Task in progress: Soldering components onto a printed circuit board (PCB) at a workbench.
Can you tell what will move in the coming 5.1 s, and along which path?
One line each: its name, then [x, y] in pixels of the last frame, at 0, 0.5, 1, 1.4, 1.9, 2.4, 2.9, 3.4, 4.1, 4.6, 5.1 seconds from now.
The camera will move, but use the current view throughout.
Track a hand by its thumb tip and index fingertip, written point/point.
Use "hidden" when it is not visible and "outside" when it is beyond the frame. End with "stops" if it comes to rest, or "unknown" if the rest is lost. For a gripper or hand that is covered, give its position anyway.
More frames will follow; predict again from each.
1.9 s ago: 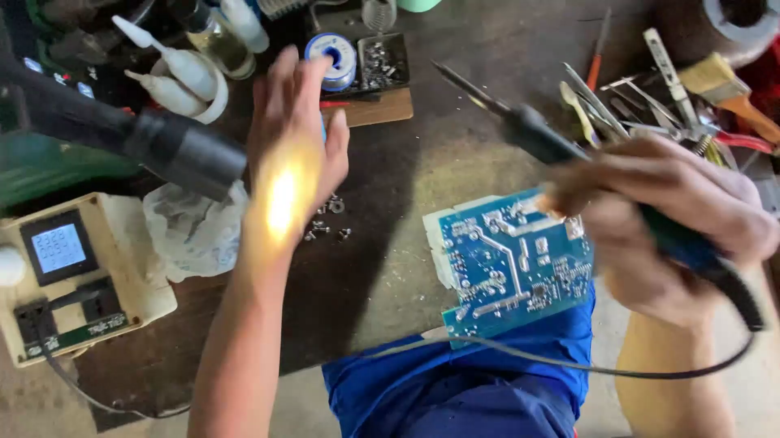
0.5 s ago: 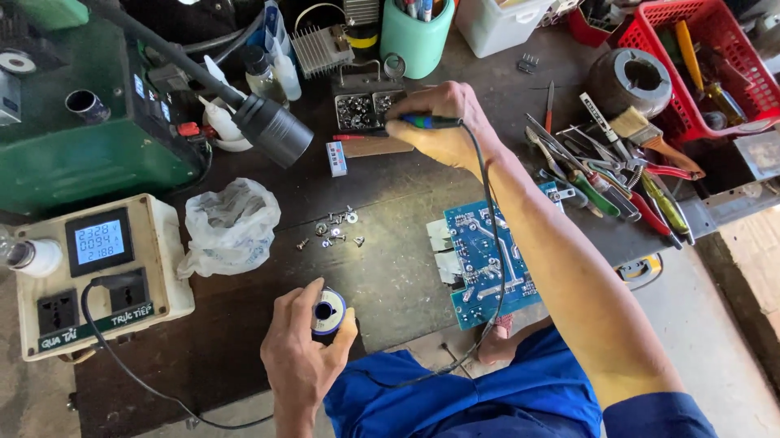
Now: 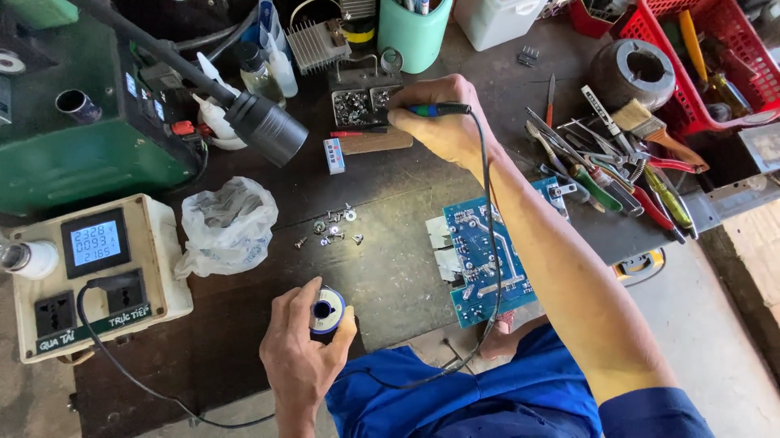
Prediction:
blue and green soldering iron: [412, 111] [424, 107] [435, 104] [605, 211] [566, 290] [578, 309] [577, 314] [576, 310] [593, 309] [593, 289] [585, 269]
blue spool of solder wire: [324, 310] [327, 309] [328, 302] [339, 310] [472, 323] [527, 341] [515, 348] [510, 360] [503, 336] [512, 351] [472, 347]
left hand: [348, 310]/[319, 283] [349, 322]/[320, 279] [341, 313]/[320, 279] [357, 324]/[319, 290] [498, 350]/[452, 299] [514, 370]/[503, 332] [519, 373]/[502, 357] [524, 365]/[515, 342] [499, 339]/[501, 311] [483, 325]/[509, 324] [478, 324]/[482, 329]
right hand: [395, 111]/[391, 117] [401, 105]/[396, 111] [403, 90]/[421, 118] [592, 202]/[569, 218] [534, 323]/[565, 315] [565, 343]/[586, 333] [554, 348]/[594, 338] [558, 347]/[590, 339] [571, 345]/[611, 332] [605, 316]/[594, 316] [555, 280]/[590, 290]

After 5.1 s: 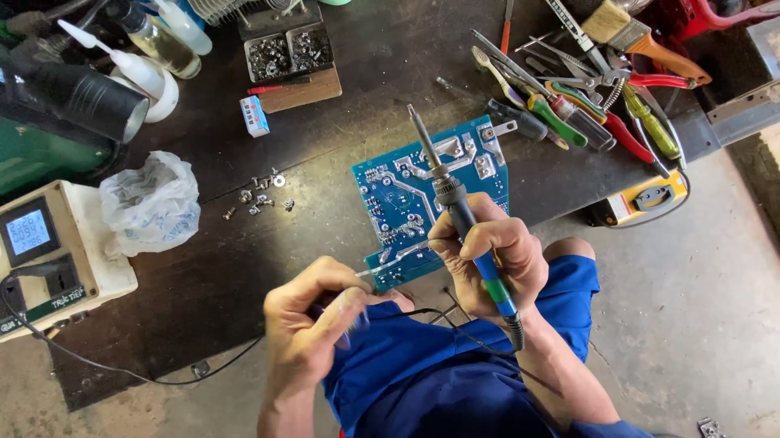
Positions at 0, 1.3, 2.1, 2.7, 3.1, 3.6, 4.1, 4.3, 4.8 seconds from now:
blue spool of solder wire: [341, 320] [285, 255] [287, 256] [288, 257] [290, 257] [290, 258] [292, 256] [292, 255] [300, 250]
left hand: [359, 294]/[366, 298] [310, 219]/[311, 228] [309, 217]/[309, 224] [310, 219]/[310, 226] [310, 218]/[312, 227] [310, 221]/[312, 230] [309, 218]/[314, 226] [310, 216]/[315, 224] [319, 210]/[323, 219]
right hand: [440, 242]/[466, 253] [441, 224]/[459, 211] [431, 225]/[439, 216] stops

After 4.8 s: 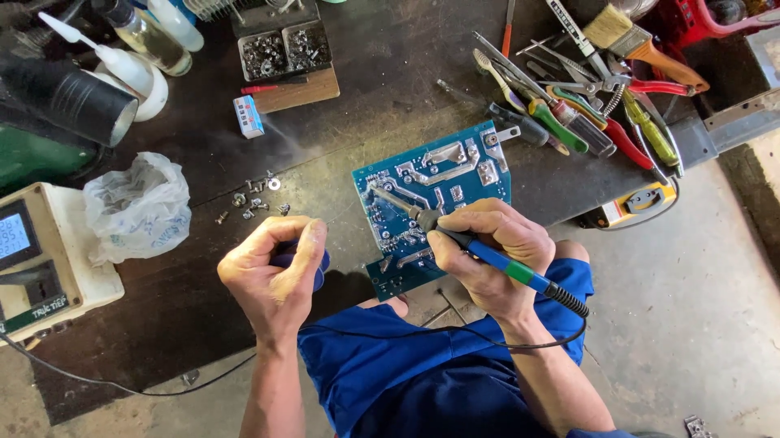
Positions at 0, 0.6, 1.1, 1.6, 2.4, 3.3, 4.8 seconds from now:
blue and green soldering iron: [472, 246] [481, 248] [475, 245] [475, 245] [471, 251] [486, 253] [475, 243]
blue spool of solder wire: [299, 262] [294, 268] [302, 264] [304, 259] [305, 256] [290, 278] [318, 256]
left hand: [318, 220]/[323, 229] [310, 225]/[313, 229] [322, 219]/[325, 226] [322, 216]/[327, 224] [326, 215]/[328, 225] [291, 236]/[302, 238] [344, 222]/[345, 224]
right hand: [430, 234]/[444, 222] [436, 236]/[454, 227] [431, 233]/[444, 223] [429, 232]/[443, 224] [429, 237]/[437, 226] [447, 244]/[460, 234] [441, 229]/[455, 224]

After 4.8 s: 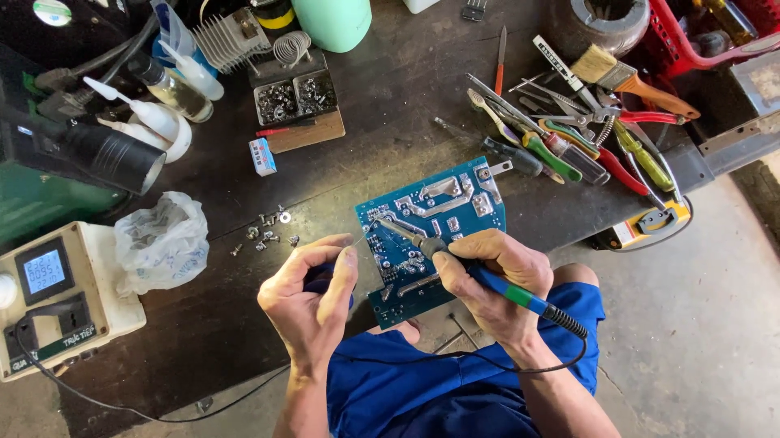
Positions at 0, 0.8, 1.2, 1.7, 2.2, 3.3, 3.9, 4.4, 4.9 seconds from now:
blue and green soldering iron: [473, 270] [473, 270] [474, 271] [477, 273] [473, 272] [488, 273] [485, 268] stops
blue spool of solder wire: [325, 285] [327, 281] [329, 279] [325, 282] [331, 278] [327, 283] [331, 286] [339, 271] [340, 271]
left hand: [349, 253]/[350, 254] [353, 245]/[354, 254] [354, 244]/[354, 251] [352, 248]/[353, 254] [357, 243]/[357, 249] [341, 248]/[343, 249] [354, 257]/[355, 257] [365, 242]/[362, 241] [369, 245]/[359, 240]

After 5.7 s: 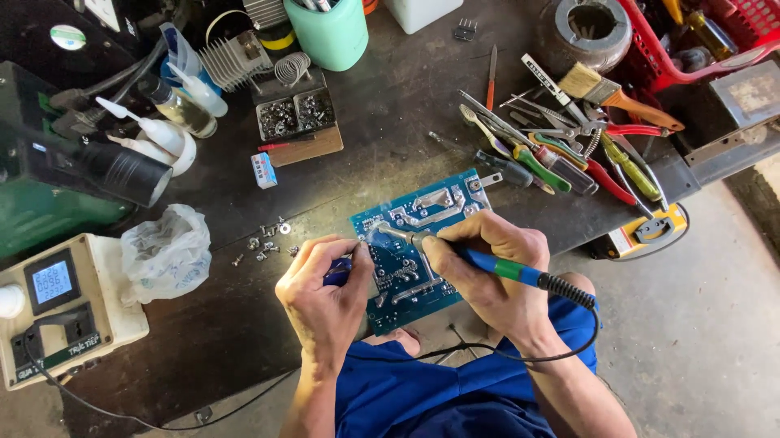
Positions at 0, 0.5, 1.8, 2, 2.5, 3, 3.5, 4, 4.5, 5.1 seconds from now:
blue and green soldering iron: [475, 258] [476, 259] [496, 260] [484, 260] [480, 261] [488, 261] [481, 262] [481, 261] [485, 261] [549, 242]
blue spool of solder wire: [339, 273] [339, 273] [345, 273] [346, 272] [348, 271] [342, 273] [348, 272] [352, 271] [349, 271] [357, 347]
left hand: [361, 245]/[360, 248] [362, 245]/[361, 243] [366, 243]/[366, 245] [367, 244]/[368, 244] [367, 240]/[369, 241] [361, 244]/[363, 245] [366, 241]/[368, 242] [369, 240]/[371, 241] [367, 240]/[368, 240] [375, 307]/[378, 299]
right hand: [427, 242]/[440, 248] [429, 247]/[437, 240] [451, 238]/[458, 236] [443, 243]/[451, 238] [437, 247]/[446, 240] [445, 242]/[452, 236] [438, 250]/[445, 241] [435, 249]/[444, 243] [438, 245]/[450, 249] [516, 244]/[538, 222]

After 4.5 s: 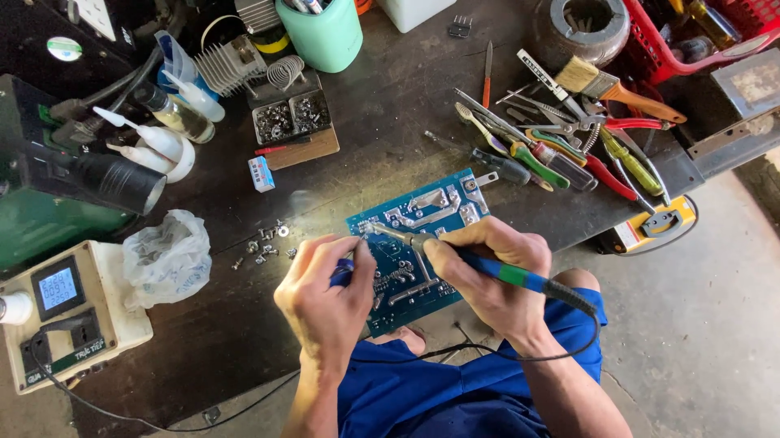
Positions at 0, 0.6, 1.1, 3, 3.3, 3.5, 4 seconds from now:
blue and green soldering iron: [478, 262] [545, 241] [521, 263] [552, 328] [524, 250] [481, 194] [439, 154]
blue spool of solder wire: [342, 274] [354, 349] [336, 359] [344, 364] [356, 364] [387, 362] [427, 354]
blue printed circuit board: [422, 246] [427, 251] [402, 251] [410, 282] [394, 252] [380, 242] [383, 225]
left hand: [360, 242]/[361, 242] [371, 308]/[375, 301] [339, 305]/[351, 299] [341, 332]/[352, 322] [356, 325]/[364, 314] [389, 317]/[390, 321] [432, 317]/[428, 299]
right hand: [430, 246]/[443, 250] [512, 243]/[533, 221] [461, 279]/[512, 247] [497, 327]/[494, 285] [467, 256]/[484, 228] [442, 214]/[468, 185] [416, 178]/[426, 138]

